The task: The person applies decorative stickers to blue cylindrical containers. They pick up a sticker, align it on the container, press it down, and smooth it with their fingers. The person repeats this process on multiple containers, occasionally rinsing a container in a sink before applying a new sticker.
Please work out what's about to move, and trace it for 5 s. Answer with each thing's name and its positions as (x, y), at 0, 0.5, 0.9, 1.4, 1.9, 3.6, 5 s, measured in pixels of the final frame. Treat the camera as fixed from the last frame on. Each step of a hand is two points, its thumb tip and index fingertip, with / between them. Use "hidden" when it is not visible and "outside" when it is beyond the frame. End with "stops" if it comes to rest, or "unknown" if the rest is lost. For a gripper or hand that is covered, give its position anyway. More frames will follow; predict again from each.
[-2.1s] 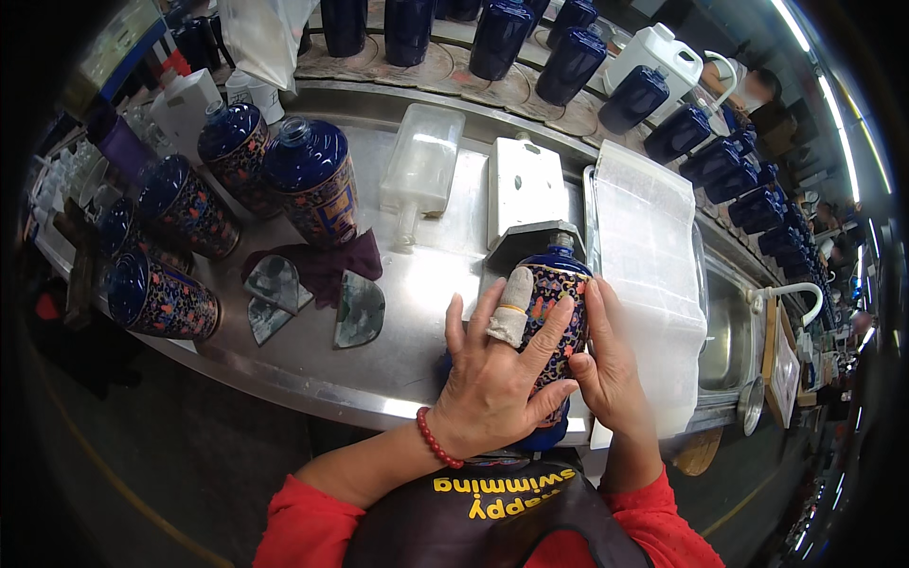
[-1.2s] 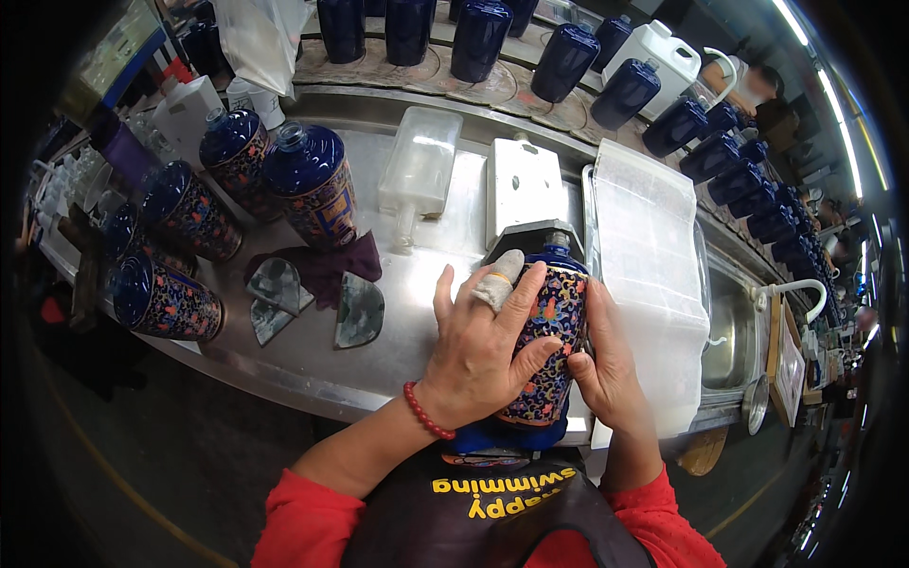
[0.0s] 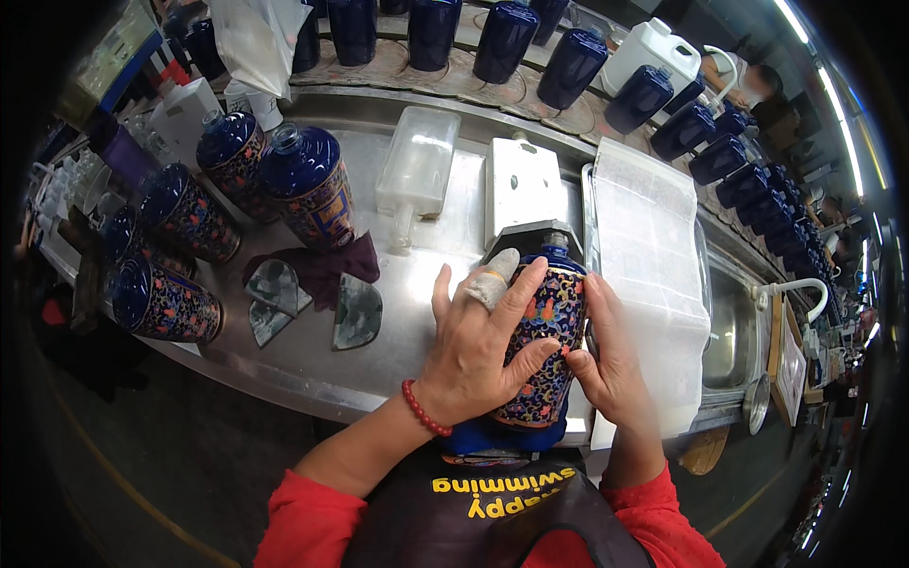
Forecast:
left hand: (556, 346)/(536, 264) (556, 352)/(524, 254) (509, 382)/(490, 299) (513, 400)/(490, 312) (510, 410)/(491, 321) (502, 402)/(492, 327) (511, 406)/(489, 331)
right hand: (562, 355)/(584, 279) (564, 360)/(586, 278) (561, 389)/(586, 299) (548, 419)/(583, 304) (546, 424)/(590, 297) (542, 416)/(588, 298) unknown

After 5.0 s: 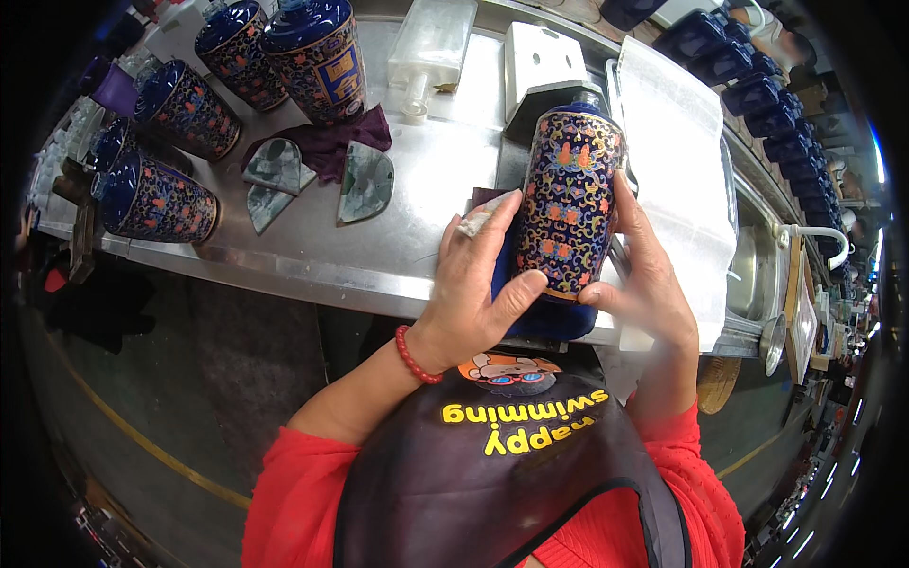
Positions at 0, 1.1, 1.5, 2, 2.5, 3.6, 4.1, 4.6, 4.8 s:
black scraper with pale edge: hidden hidden hidden hidden hidden hidden hidden (609, 124) (619, 91)

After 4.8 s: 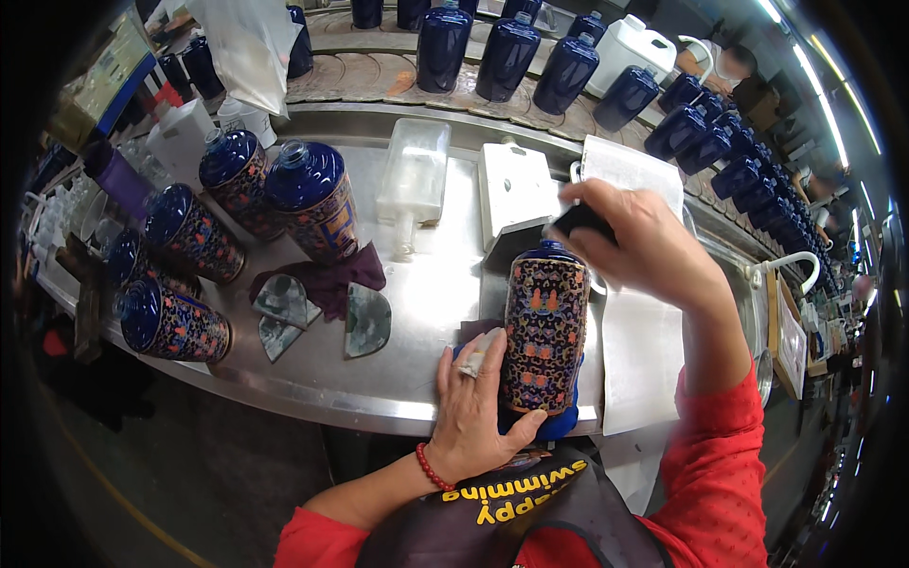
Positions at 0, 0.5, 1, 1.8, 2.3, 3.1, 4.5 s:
black scraper with pale edge: (581, 226) (560, 402) (593, 379) hidden hidden hidden hidden
left hand: (534, 414)/(495, 331) (541, 419)/(496, 331) (540, 437)/(517, 357) (545, 377)/(523, 274) (557, 353)/(540, 257) (563, 349)/(534, 256) (578, 361)/(549, 264)
right hand: (581, 232)/(570, 203) (552, 410)/(534, 397) (601, 371)/(599, 349) (567, 332)/(578, 275) (562, 331)/(569, 271) (561, 333)/(570, 270) (563, 331)/(580, 266)

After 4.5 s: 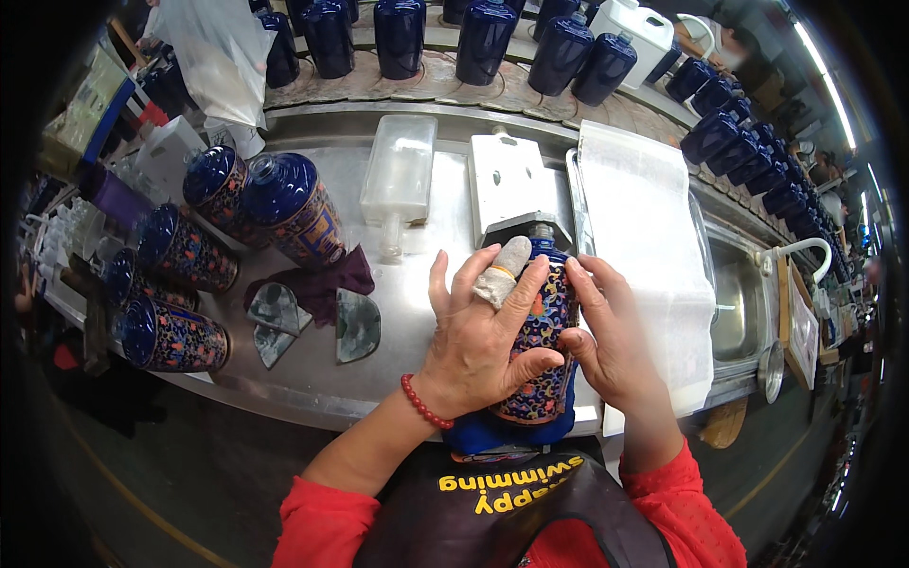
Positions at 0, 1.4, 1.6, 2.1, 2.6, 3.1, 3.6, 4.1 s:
left hand: (566, 367)/(537, 263) (541, 354)/(523, 247) (542, 354)/(525, 246) (500, 456)/(477, 362) (507, 458)/(501, 400) (506, 457)/(501, 404) (505, 452)/(507, 407) (506, 449)/(503, 400)
right hand: (554, 334)/(571, 264) (545, 393)/(565, 302) (546, 408)/(565, 298) (543, 422)/(552, 365) (541, 437)/(533, 401) stops

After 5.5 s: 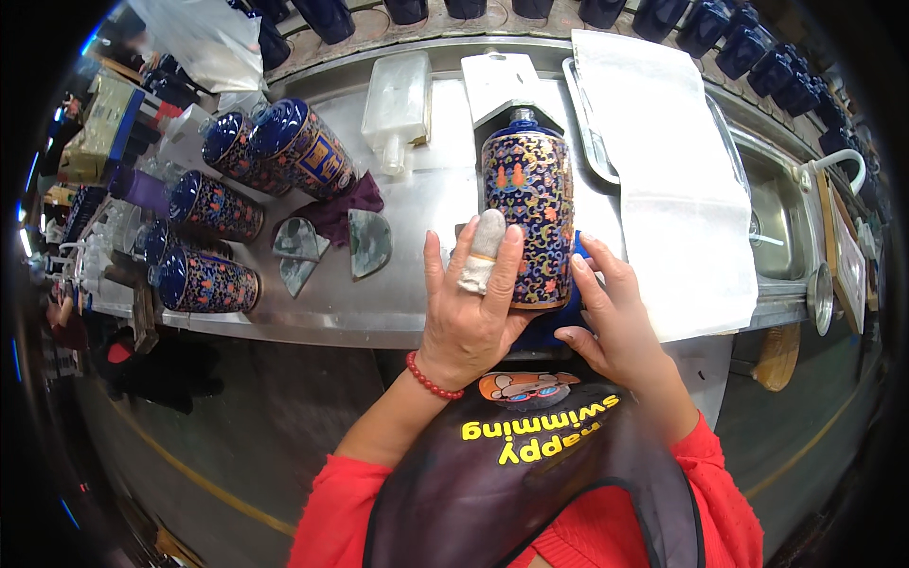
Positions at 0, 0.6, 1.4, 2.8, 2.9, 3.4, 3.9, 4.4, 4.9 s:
left hand: (536, 308)/(520, 235) (534, 287)/(514, 210) (527, 286)/(503, 211) unknown
right hand: (563, 330)/(567, 260) (558, 348)/(559, 292) (565, 299)/(576, 231) (553, 231)/(558, 161) (555, 228)/(559, 159) (553, 221)/(555, 153) (561, 232)/(567, 160) (570, 302)/(581, 227) (555, 314)/(562, 247)

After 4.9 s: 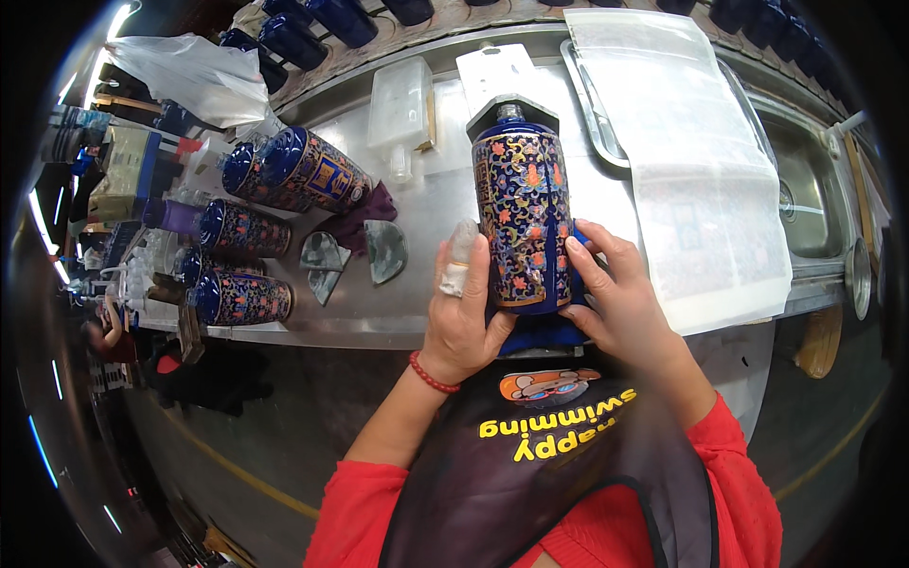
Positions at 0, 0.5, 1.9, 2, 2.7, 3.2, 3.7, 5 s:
black scraper with pale edge: hidden hidden (588, 304) (591, 303) (575, 291) (575, 292) (601, 286) hidden
left hand: (517, 307)/(489, 239) (514, 310)/(534, 284) (540, 304)/(524, 287) (538, 303)/(523, 288) (535, 299)/(519, 282) (532, 299)/(513, 289) (535, 307)/(527, 294) (527, 310)/(507, 245)
right hand: (571, 310)/(566, 242) (572, 308)/(565, 246) (589, 286)/(580, 266) (590, 284)/(581, 264) (577, 271)/(568, 249) (574, 272)/(566, 251) (597, 274)/(589, 250) (576, 250)/(549, 210)

